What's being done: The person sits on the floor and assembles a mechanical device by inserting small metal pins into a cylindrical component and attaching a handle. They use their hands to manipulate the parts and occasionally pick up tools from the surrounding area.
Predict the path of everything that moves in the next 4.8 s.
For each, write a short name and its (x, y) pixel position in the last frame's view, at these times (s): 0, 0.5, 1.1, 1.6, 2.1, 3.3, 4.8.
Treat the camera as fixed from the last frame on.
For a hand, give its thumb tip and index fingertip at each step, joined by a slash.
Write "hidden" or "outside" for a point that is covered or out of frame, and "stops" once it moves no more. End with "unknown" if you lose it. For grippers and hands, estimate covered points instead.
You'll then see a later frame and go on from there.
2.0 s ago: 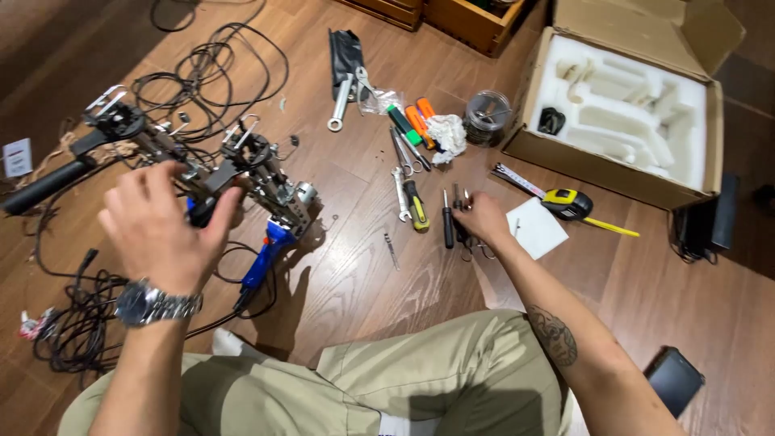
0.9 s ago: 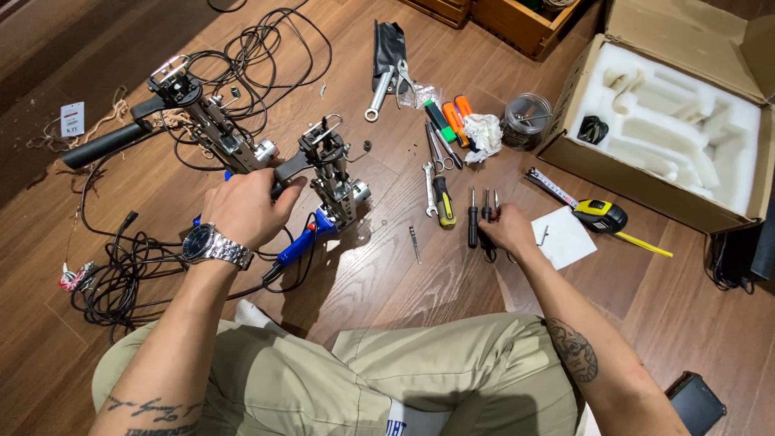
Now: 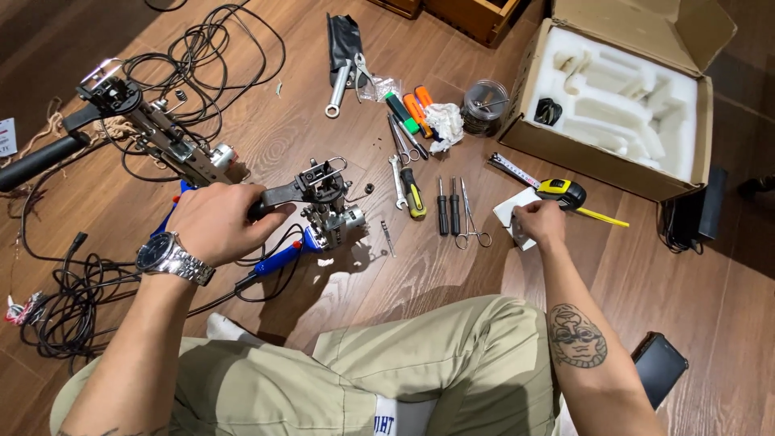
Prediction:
tufting gun with blue grip and swivelling black handle: (326, 216) (322, 211) (316, 209) (306, 204) (303, 202) (285, 210) (285, 220)
small L-shaped hex key: (513, 220) (505, 220) (491, 206) (359, 156) (328, 171) (304, 166) (259, 191)
white square card: (518, 214) (522, 212) (495, 213) (477, 224) stops
U-shaped metal presser foot: (328, 171) (324, 166) (316, 166) (318, 169) (317, 166) (306, 169) (306, 172)
left hand: (284, 217)/(253, 228) (281, 212)/(253, 218) (300, 211)/(276, 165) (313, 204)/(289, 158) (296, 196)/(290, 165) (261, 198)/(276, 186) (252, 208)/(264, 178)
right hand: (516, 210)/(519, 216) (499, 229)/(507, 231) (491, 216)/(493, 217) (383, 157)/(378, 135) (351, 165)/(353, 154) (292, 177)/(293, 144) (286, 194)/(278, 168)

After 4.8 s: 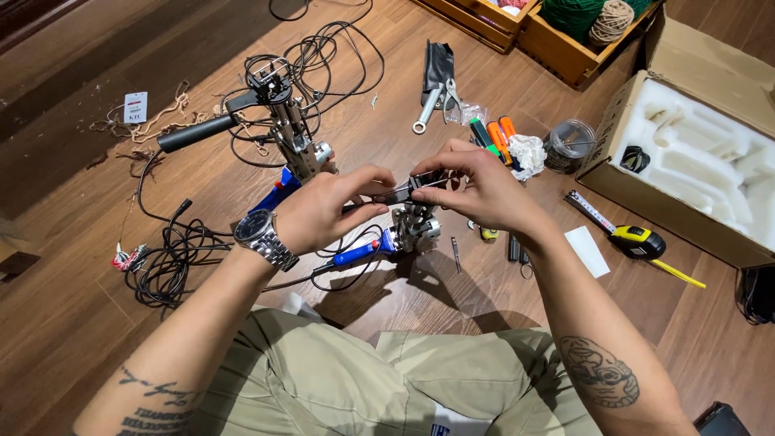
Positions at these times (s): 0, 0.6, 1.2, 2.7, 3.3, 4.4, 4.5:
tufting gun with blue grip and swivelling black handle: (412, 220) (413, 222) (412, 222) (403, 229) (411, 226) (404, 204) (405, 198)
small L-shaped hex key: (397, 190) (394, 191) (393, 190) (381, 197) hidden hidden hidden
U-shaped metal presser foot: (431, 180) (432, 181) (433, 181) hidden (437, 176) (422, 151) (420, 147)
left hand: (385, 205)/(398, 180) (376, 204)/(380, 190) (379, 202)/(383, 195) (374, 211)/(379, 194) (374, 247)/(359, 246) (459, 278)/(442, 270) (443, 250)/(434, 251)
right hand: (417, 197)/(412, 173) (414, 199)/(409, 174) (411, 197)/(408, 176) (392, 193)/(387, 189) (495, 206)/(488, 199) (433, 208)/(432, 217) (425, 209)/(431, 210)

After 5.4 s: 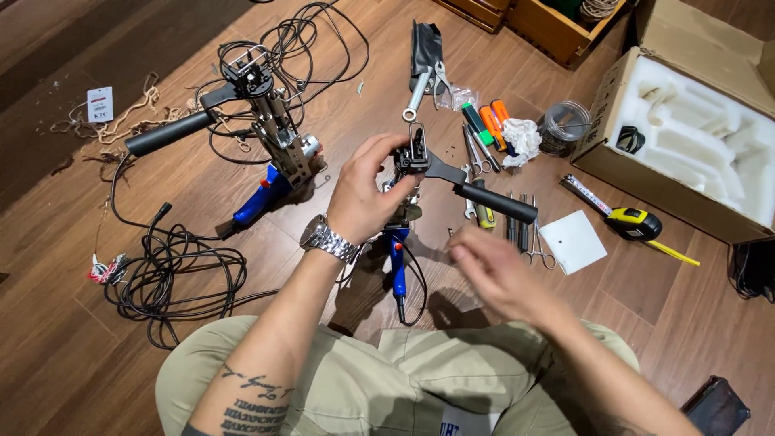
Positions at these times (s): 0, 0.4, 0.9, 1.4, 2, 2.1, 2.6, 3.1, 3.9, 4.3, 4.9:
small L-shaped hex key: hidden (461, 157) (428, 183) (427, 182) (425, 183) (424, 182) (424, 180) (423, 177) (431, 175) (435, 174) hidden
U-shaped metal presser foot: (417, 139) (417, 140) (417, 138) (416, 139) (415, 139) (417, 139) (417, 139) (414, 141) (402, 146) stops
right hand: (460, 250)/(448, 264) (476, 164)/(468, 160) (444, 190)/(438, 187) (451, 184)/(440, 187) (452, 188)/(448, 193) (447, 187)/(445, 195) (446, 186)/(454, 188) (424, 178)/(435, 170) (420, 184)/(445, 171) (420, 176)/(438, 152) (449, 143)/(433, 176)

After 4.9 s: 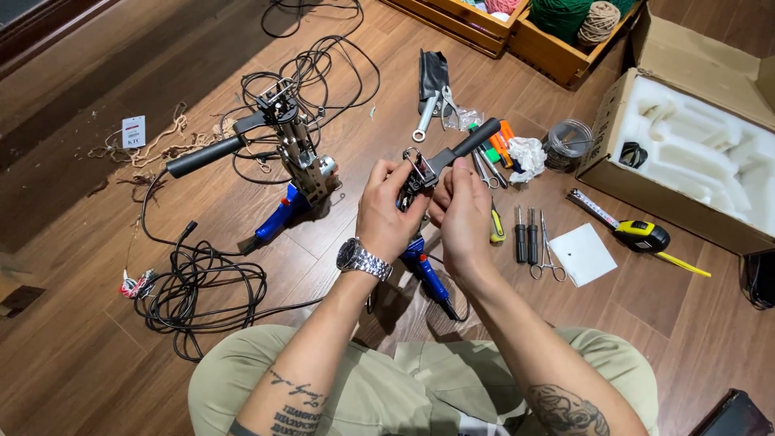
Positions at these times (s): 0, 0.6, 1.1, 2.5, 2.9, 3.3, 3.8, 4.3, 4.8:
small L-shaped hex key: hidden hidden (439, 192) (440, 208) hidden hidden hidden hidden hidden
left hand: (421, 197)/(417, 159) (415, 201)/(423, 163) (428, 198)/(420, 160) (432, 196)/(416, 149) (433, 199)/(417, 146) (429, 195)/(416, 147) (429, 195)/(416, 147) (427, 199)/(437, 144) (428, 190)/(441, 182)
right hand: (461, 160)/(447, 190) (417, 201)/(430, 214) (447, 201)/(447, 191) (446, 205)/(444, 197) (450, 192)/(444, 192) (436, 184)/(434, 189) (436, 188)/(433, 190) (433, 191)/(438, 186) (440, 195)/(440, 194)

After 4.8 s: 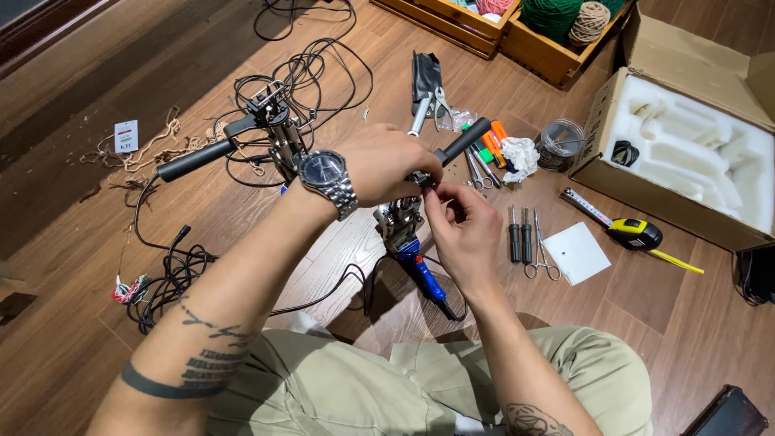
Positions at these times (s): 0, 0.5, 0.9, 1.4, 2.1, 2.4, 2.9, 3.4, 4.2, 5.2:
tufting gun with blue grip and swivelling black handle: (402, 216) (402, 216) (402, 217) (401, 216) (401, 217) (401, 217) (414, 205) stops
U-shaped metal presser foot: hidden hidden hidden hidden (418, 172) (419, 172) (517, 209) (577, 232) (579, 238) (582, 235)
left hand: (418, 190)/(431, 182) (416, 188)/(423, 180) (421, 188)/(431, 183) (423, 187)/(430, 181) (422, 186)/(429, 181) (423, 187)/(427, 180) (530, 194)/(540, 179) (576, 239)/(578, 234) (566, 242)/(577, 237) (564, 232)/(568, 230)
right hand: (430, 195)/(429, 194) (431, 195)/(432, 191) (430, 192)/(428, 192) (433, 199)/(435, 191) (432, 193)/(432, 191) (433, 199)/(435, 190) (524, 207)/(528, 205) (582, 259)/(585, 255) (594, 255)/(594, 257) (593, 247)/(591, 251)

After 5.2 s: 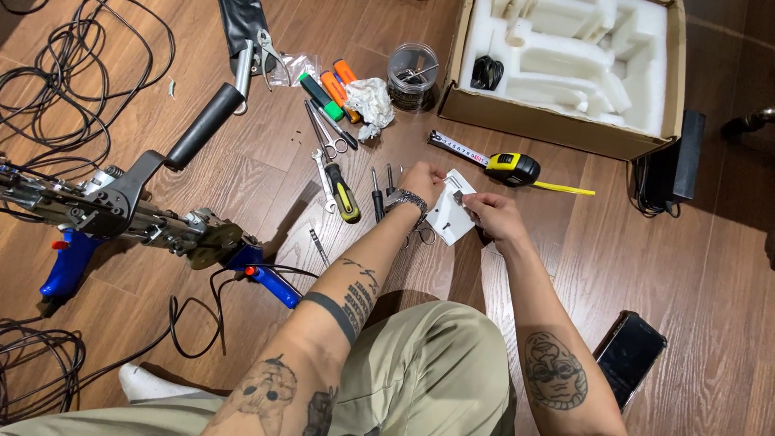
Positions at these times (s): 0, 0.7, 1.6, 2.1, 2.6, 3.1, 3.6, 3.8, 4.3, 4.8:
tufting gun with blue grip and swivelling black handle: (170, 228) (170, 228) (170, 228) (170, 228) (170, 228) (172, 230) (166, 234) (163, 234) (160, 237) (152, 237)
small L-shaped hex key: hidden hidden hidden hidden hidden (205, 191) (101, 198) (86, 196) (102, 173) (108, 220)
left hand: (438, 184)/(443, 180) (443, 186)/(441, 179) (431, 217)/(432, 208) (419, 245)/(419, 232) (183, 265)/(182, 244) (133, 236)/(68, 202) (106, 230)/(67, 192) (104, 243)/(73, 191) (87, 248)/(70, 191) (85, 257)/(52, 183)
right hand: (464, 197)/(463, 201) (459, 216)/(455, 206) (468, 202)/(469, 197) (476, 196)/(478, 185) (373, 224)/(363, 201) (221, 211)/(200, 173) (120, 214)/(116, 201) (98, 202)/(103, 200) (117, 176)/(120, 170) (119, 233)/(130, 236)

